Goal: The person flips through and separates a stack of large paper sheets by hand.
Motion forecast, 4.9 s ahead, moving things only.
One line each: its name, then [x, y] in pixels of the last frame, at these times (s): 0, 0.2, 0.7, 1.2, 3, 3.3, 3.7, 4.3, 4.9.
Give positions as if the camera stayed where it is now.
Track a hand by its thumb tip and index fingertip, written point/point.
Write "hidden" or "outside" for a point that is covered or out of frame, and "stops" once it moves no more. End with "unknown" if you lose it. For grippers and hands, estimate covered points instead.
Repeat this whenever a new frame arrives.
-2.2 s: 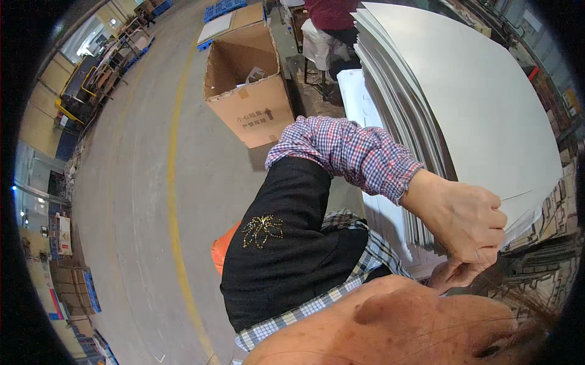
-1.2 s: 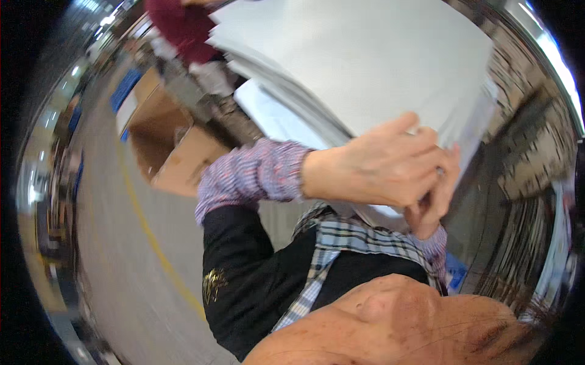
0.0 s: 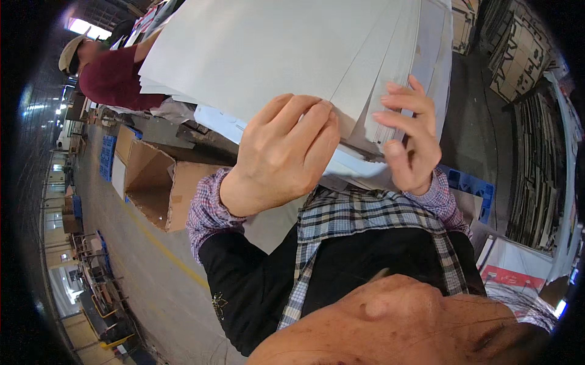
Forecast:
left hand: [324, 135]/[331, 118] [335, 140]/[346, 117] [352, 138]/[357, 126] [338, 139]/[351, 121] [336, 134]/[342, 122] [336, 140]/[350, 117] [341, 143]/[361, 122] [354, 138]/[359, 126] [337, 136]/[347, 116]
right hand: [379, 140]/[374, 117] [380, 140]/[376, 116] [366, 142]/[371, 124] [378, 137]/[374, 116] [370, 138]/[369, 123] [374, 138]/[378, 113] [373, 141]/[389, 112] [364, 143]/[369, 125] [375, 141]/[375, 117]

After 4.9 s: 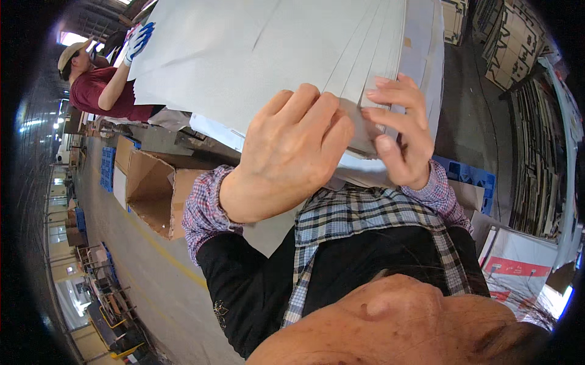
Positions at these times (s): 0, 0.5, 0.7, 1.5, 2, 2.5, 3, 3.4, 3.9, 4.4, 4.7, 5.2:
left hand: [329, 137]/[338, 117] [343, 131]/[349, 114] [349, 137]/[352, 124] [339, 132]/[353, 108] [343, 139]/[347, 129] [335, 140]/[348, 119] [360, 138]/[366, 119] [336, 134]/[349, 119] [334, 132]/[354, 107] [352, 139]/[358, 124] [339, 136]/[349, 118] [336, 135]/[353, 116]
right hand: [368, 139]/[367, 116] [359, 141]/[367, 116] [357, 143]/[364, 116] [374, 140]/[384, 108] [362, 142]/[364, 122] [375, 137]/[376, 109] [361, 144]/[365, 120] [376, 140]/[376, 116] [375, 143]/[383, 115] [362, 142]/[365, 123] [373, 137]/[376, 115] [376, 138]/[386, 106]

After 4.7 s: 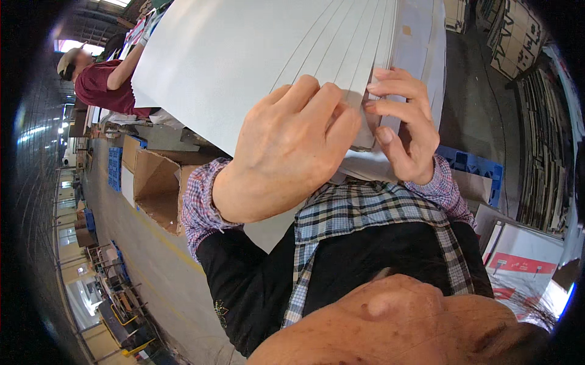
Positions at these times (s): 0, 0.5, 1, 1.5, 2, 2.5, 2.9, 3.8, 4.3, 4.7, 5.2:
left hand: [332, 132]/[341, 114] [329, 131]/[344, 111] [354, 130]/[356, 119] [332, 134]/[342, 111] [340, 128]/[347, 113] [329, 131]/[337, 116] [330, 138]/[342, 115] [329, 120]/[337, 107] [334, 132]/[335, 124] [316, 134]/[321, 127] [327, 131]/[343, 115]
right hand: [369, 131]/[370, 108] [372, 132]/[380, 98] [361, 136]/[362, 117] [371, 129]/[369, 104] [358, 139]/[361, 114] [361, 135]/[362, 117] [365, 131]/[369, 102] [363, 135]/[364, 109] [352, 135]/[351, 119] [370, 130]/[365, 109] [362, 129]/[373, 94]

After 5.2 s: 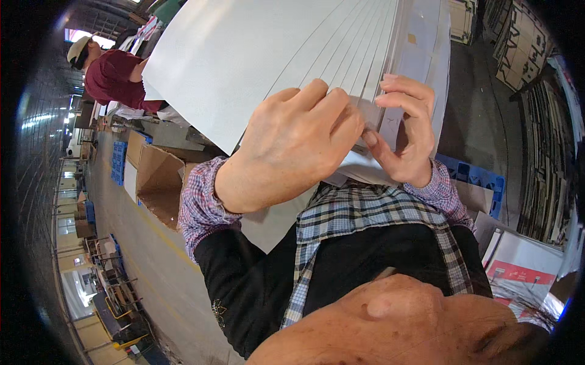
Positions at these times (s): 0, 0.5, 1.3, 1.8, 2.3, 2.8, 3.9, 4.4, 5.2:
right hand: [366, 130]/[377, 98] [361, 139]/[361, 118] [352, 138]/[356, 120] [364, 135]/[367, 107] [364, 135]/[381, 98] [366, 132]/[381, 98] [369, 121]/[378, 100] [352, 139]/[357, 124] [363, 136]/[370, 107]

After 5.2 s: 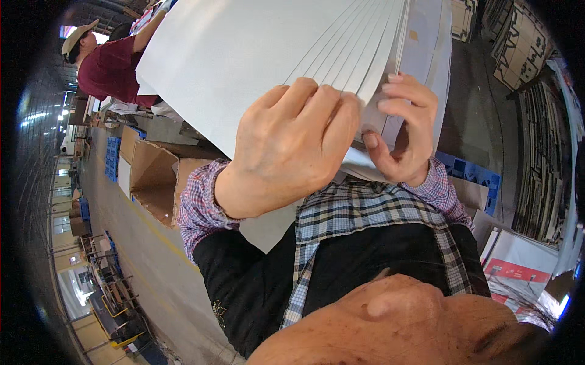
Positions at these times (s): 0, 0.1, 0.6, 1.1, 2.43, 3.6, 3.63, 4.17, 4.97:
stack of large white paper sheets: [274, 59] [274, 60] [273, 61] [276, 59] [278, 68] [298, 54] [297, 51] [289, 46] [292, 47]
left hand: [333, 126]/[343, 106] [335, 127]/[343, 109] [332, 128]/[335, 120] [331, 128]/[343, 111] [280, 112]/[275, 63] [291, 148]/[290, 150] [299, 148]/[297, 150] [322, 145]/[318, 152] [323, 146]/[319, 152]
right hand: [366, 132]/[374, 103] [363, 136]/[366, 111] [358, 131]/[360, 111] [383, 127]/[385, 98] [423, 94]/[410, 81] [402, 95]/[398, 93] [401, 96]/[397, 93] [400, 102]/[399, 91] [396, 105]/[396, 96]

